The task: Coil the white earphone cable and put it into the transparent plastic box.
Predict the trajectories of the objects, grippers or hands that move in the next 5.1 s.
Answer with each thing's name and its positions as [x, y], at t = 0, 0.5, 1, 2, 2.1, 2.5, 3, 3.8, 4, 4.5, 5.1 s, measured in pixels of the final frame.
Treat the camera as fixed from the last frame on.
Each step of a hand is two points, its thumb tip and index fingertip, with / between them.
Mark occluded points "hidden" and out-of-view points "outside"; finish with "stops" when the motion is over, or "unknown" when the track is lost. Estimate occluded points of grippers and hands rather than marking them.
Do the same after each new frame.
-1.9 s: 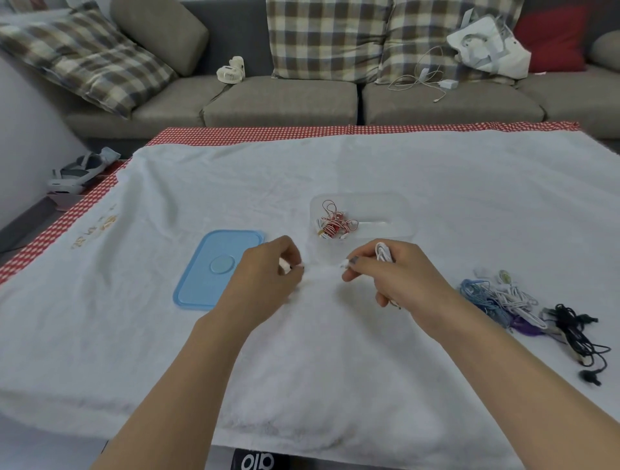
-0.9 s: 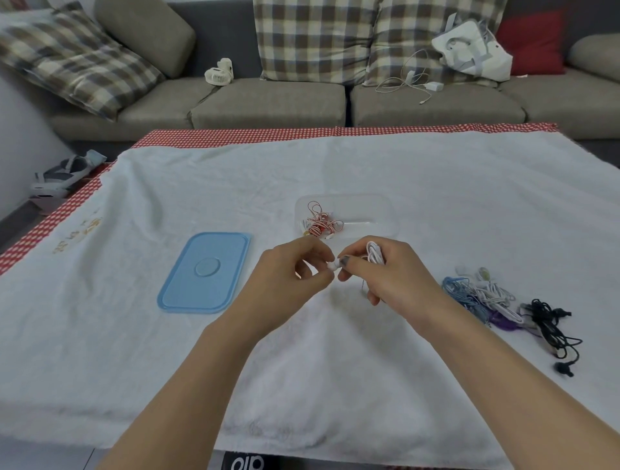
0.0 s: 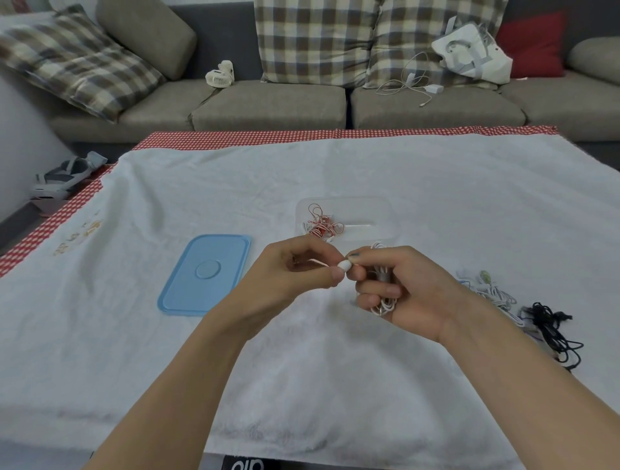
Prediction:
white earphones: [383, 286] [382, 283] [397, 280] [356, 277] [352, 282] [352, 291] [349, 291] [373, 263] [371, 263] [373, 261] [387, 278]
white ear tip: [344, 266] [347, 251] hidden hidden hidden hidden hidden hidden hidden hidden hidden
white ear tip: hidden hidden hidden hidden hidden hidden hidden [324, 278] [331, 274] [334, 273] [346, 268]
left hand: [341, 272]/[340, 268] [343, 254]/[344, 251] [344, 285]/[350, 287] [254, 280]/[262, 273] [259, 277]/[263, 272] [265, 282]/[269, 277] [265, 281]/[278, 275] [317, 285]/[329, 278] [323, 283]/[335, 275] [323, 279]/[337, 271] [340, 269]/[345, 265]
right hand: [347, 263]/[351, 266] [351, 252]/[351, 251] [368, 243]/[363, 244] [338, 290]/[338, 286] [343, 295]/[326, 285] [346, 305]/[334, 308] [342, 293]/[341, 288] [343, 269]/[340, 271] [345, 269]/[338, 271] [348, 269]/[339, 268] [354, 268]/[348, 267]

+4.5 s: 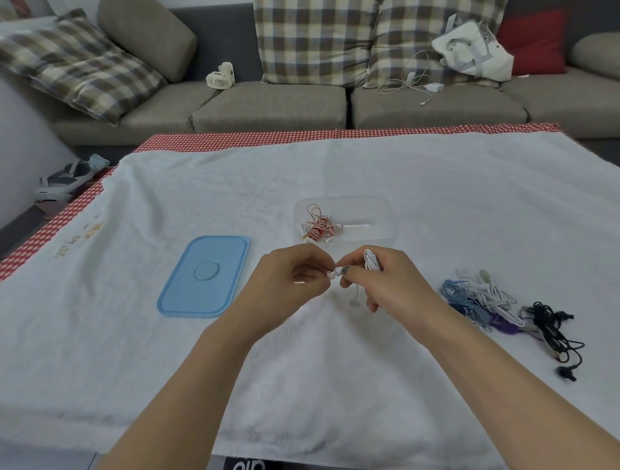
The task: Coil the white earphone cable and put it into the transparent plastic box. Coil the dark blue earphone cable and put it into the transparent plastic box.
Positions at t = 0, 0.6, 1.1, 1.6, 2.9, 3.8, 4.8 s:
white earphones: [371, 262] [384, 278] [383, 283] [379, 258] [323, 229] stops
dark blue earphones: hidden hidden hidden hidden [411, 306] [374, 279] [375, 304]
white ear tip: [331, 274] [344, 269] [347, 258] [338, 237] hidden hidden hidden
left hand: [320, 280]/[334, 272] [337, 270]/[342, 266] [343, 260]/[341, 259] [326, 235]/[332, 235] [353, 303]/[356, 295] [350, 289]/[360, 278] [326, 269]/[328, 283]
right hand: [345, 270]/[336, 269] [352, 269]/[346, 268] [351, 260]/[348, 260] [343, 238]/[336, 245] [417, 313]/[399, 295] [371, 258]/[353, 261] [336, 277]/[330, 280]

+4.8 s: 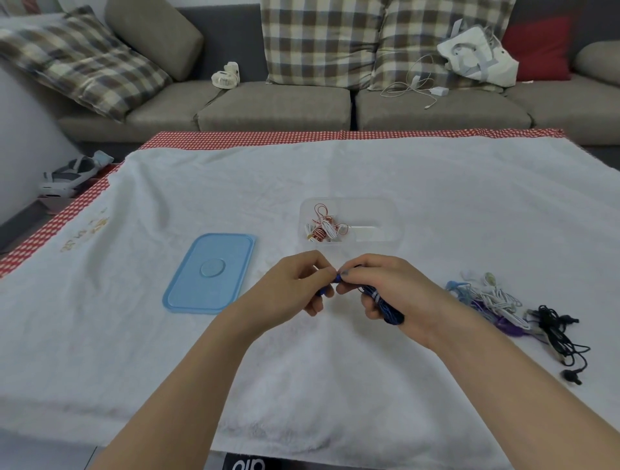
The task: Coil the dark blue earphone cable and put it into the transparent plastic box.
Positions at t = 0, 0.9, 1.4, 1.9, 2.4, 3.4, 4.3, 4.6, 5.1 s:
dark blue earphones: [383, 303] [355, 289] [360, 299] [361, 303] [367, 302] [387, 311] [395, 297] [395, 298] [389, 299]
black ear tip: [279, 290] [279, 290] [279, 288] [304, 287] [322, 292] [342, 280] [353, 270] stops
left hand: [332, 268]/[334, 282] [267, 278]/[279, 275] [275, 292]/[279, 289] [300, 289]/[304, 287] [320, 293]/[323, 290] [336, 287]/[339, 280] [344, 273]/[347, 272] [348, 272]/[351, 271] [342, 271]/[340, 271]
right hand: [343, 275]/[337, 278] [349, 274]/[338, 269] [351, 284]/[349, 285] [369, 290]/[354, 293] [368, 295]/[361, 297] [351, 277]/[351, 279] [356, 271]/[356, 276] [356, 268]/[354, 274] [352, 268]/[348, 275]

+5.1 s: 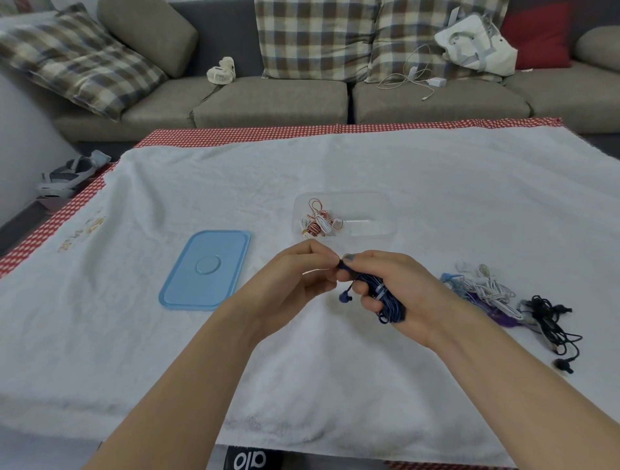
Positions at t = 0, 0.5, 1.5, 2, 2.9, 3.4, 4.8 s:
dark blue earphones: [382, 293] [378, 285] [367, 295] [369, 305] [373, 302] [381, 306] [387, 296]
black ear tip: [341, 264] [340, 251] hidden hidden hidden hidden hidden
black ear tip: hidden hidden hidden [266, 298] [302, 283] [325, 274] [338, 259]
left hand: [334, 266]/[332, 266] [327, 256]/[345, 269] [327, 274]/[323, 270] [277, 266]/[288, 267] [318, 278]/[316, 278] [328, 280]/[326, 272] [332, 260]/[336, 261]
right hand: [344, 262]/[340, 270] [344, 255]/[339, 258] [332, 267]/[330, 277] [329, 268]/[321, 267] [337, 266]/[325, 261] [340, 269]/[331, 265] [343, 263]/[338, 262]

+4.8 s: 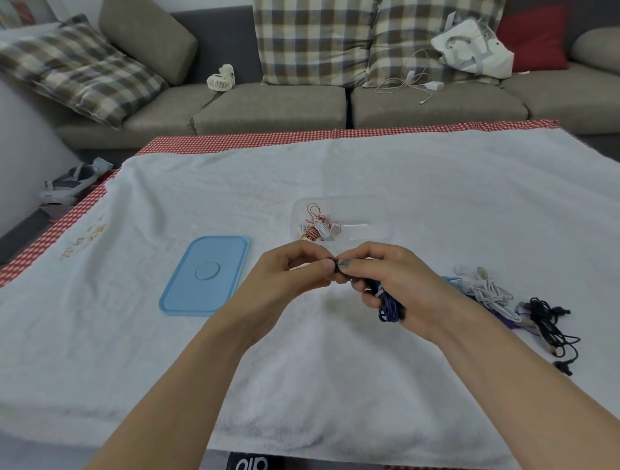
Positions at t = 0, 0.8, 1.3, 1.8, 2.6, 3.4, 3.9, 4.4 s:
dark blue earphones: [385, 299] [377, 289] [368, 289] [368, 286] [356, 285] [364, 281] [370, 232] [333, 231]
black ear tip: [335, 264] [337, 248] [337, 242] [339, 239] hidden [335, 238] hidden hidden
left hand: [330, 265]/[333, 266] [330, 248]/[334, 248] [333, 247]/[333, 252] [330, 235]/[338, 245] [333, 237]/[334, 243] [338, 243]/[338, 237] [309, 207]/[322, 216] [311, 225]/[319, 225]
right hand: [340, 268]/[336, 267] [339, 251]/[329, 252] [340, 247]/[330, 244] [344, 240]/[343, 240] [340, 235]/[333, 239] [341, 240]/[339, 243] [340, 192]/[331, 209] [326, 215]/[324, 230]

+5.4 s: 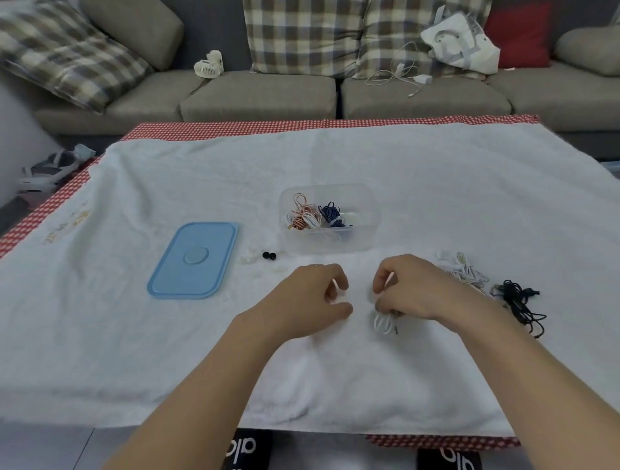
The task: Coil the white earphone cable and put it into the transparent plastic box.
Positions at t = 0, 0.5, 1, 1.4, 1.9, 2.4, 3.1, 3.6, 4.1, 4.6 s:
white earphones with gray strap: [387, 316] [360, 276] [376, 283] [297, 275] [326, 293] [321, 293] [325, 291] stops
left hand: [347, 302]/[345, 285] [341, 283]/[344, 276] [318, 274]/[317, 284] [308, 282]/[309, 270] [241, 261]/[241, 246] [235, 260]/[236, 250] [234, 268]/[237, 256] [244, 271]/[249, 257] [241, 261]/[245, 254] [244, 261]/[249, 254]
right hand: [383, 304]/[376, 295] [353, 266]/[341, 245] [367, 276]/[348, 257] [320, 286]/[301, 255] [307, 270]/[299, 268] [300, 266]/[295, 267] [311, 262]/[305, 261] stops

